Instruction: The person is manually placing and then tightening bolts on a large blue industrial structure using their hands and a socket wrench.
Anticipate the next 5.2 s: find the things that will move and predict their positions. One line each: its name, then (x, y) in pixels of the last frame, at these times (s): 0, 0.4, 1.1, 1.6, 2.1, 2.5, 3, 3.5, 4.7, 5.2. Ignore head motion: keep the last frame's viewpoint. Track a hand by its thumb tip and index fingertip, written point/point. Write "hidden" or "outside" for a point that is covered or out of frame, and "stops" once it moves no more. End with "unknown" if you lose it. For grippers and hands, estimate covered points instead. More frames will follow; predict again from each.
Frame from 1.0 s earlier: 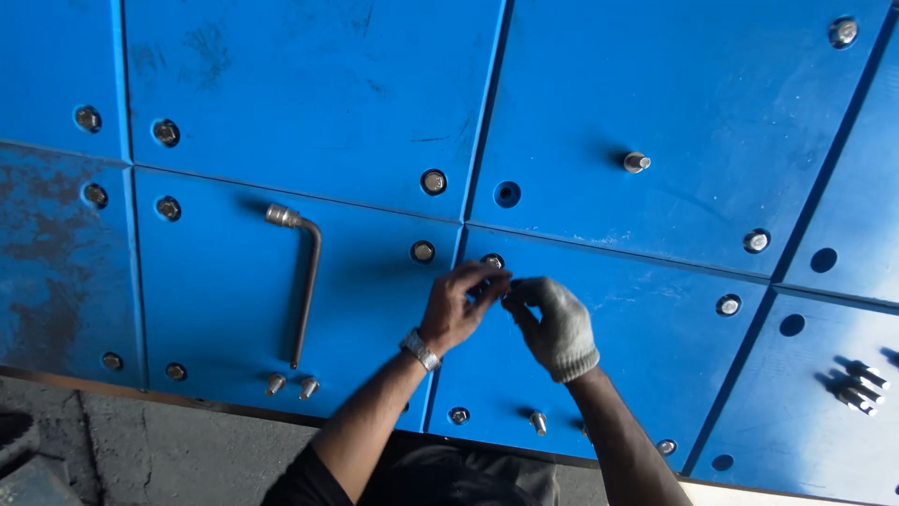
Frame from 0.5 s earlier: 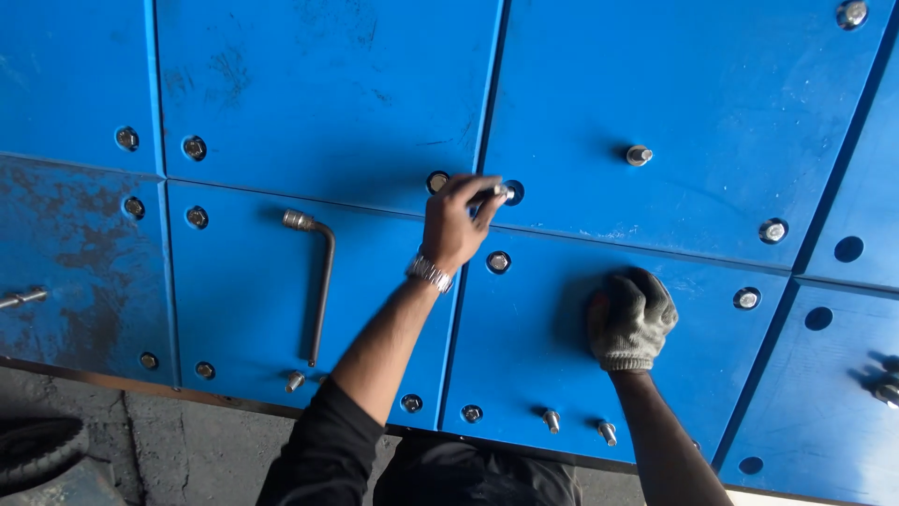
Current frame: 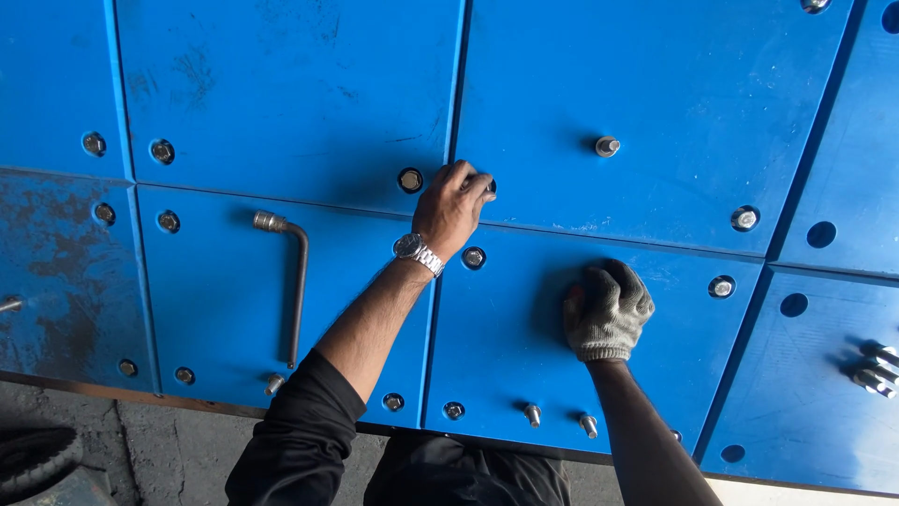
silver hex bolt: (486, 186) (487, 186) (488, 188) (485, 190) (485, 186) (485, 183) (486, 179) (488, 169) (452, 161) (473, 167)
left hand: (490, 195)/(489, 184) (493, 192)/(485, 185) (489, 202)/(489, 181) (487, 192)/(486, 187) (492, 184)/(475, 183) (477, 179)/(478, 182) (483, 190)/(484, 176) (488, 190)/(486, 169) (465, 181)/(463, 163) (472, 165)/(479, 168)
right hand: (575, 293)/(590, 270) (576, 295)/(590, 273) (573, 294)/(589, 272) (572, 294)/(588, 273) (573, 287)/(589, 264) stops

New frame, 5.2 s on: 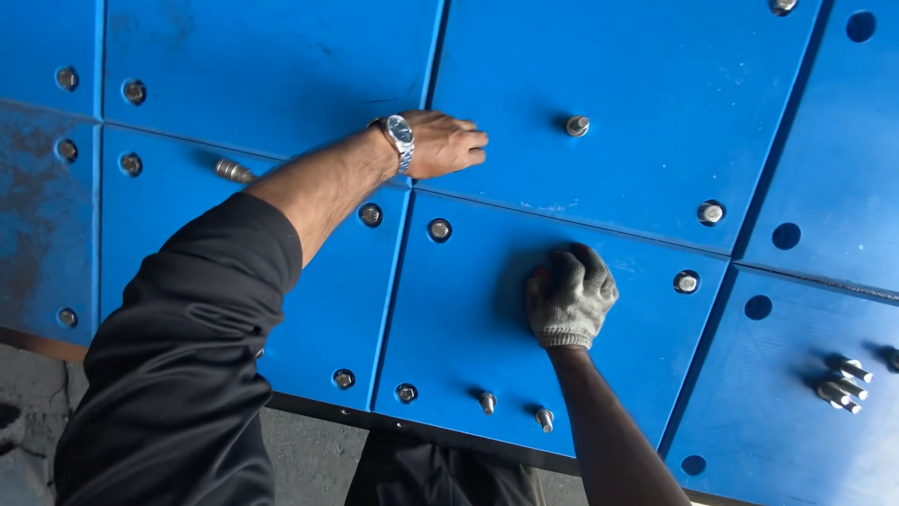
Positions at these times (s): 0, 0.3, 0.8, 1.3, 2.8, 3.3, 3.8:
silver hex bolt: (455, 160) (467, 164) (474, 148) (474, 148) (474, 148) hidden hidden
L-shaped metal socket wrench: (235, 171) (235, 171) (235, 171) (257, 250) (320, 229) (432, 195) (452, 202)
left hand: (449, 154)/(456, 157) (452, 173)/(454, 157) (402, 185)/(389, 159) (271, 336)/(260, 332) (251, 343)/(249, 340) (196, 269)/(188, 268) (256, 225)/(237, 213)
right hand: (540, 276)/(558, 255) (539, 281)/(556, 261) (549, 281)/(567, 261) (493, 280)/(507, 266) (356, 186)/(372, 184) (456, 188)/(470, 182) (452, 204)/(476, 201)

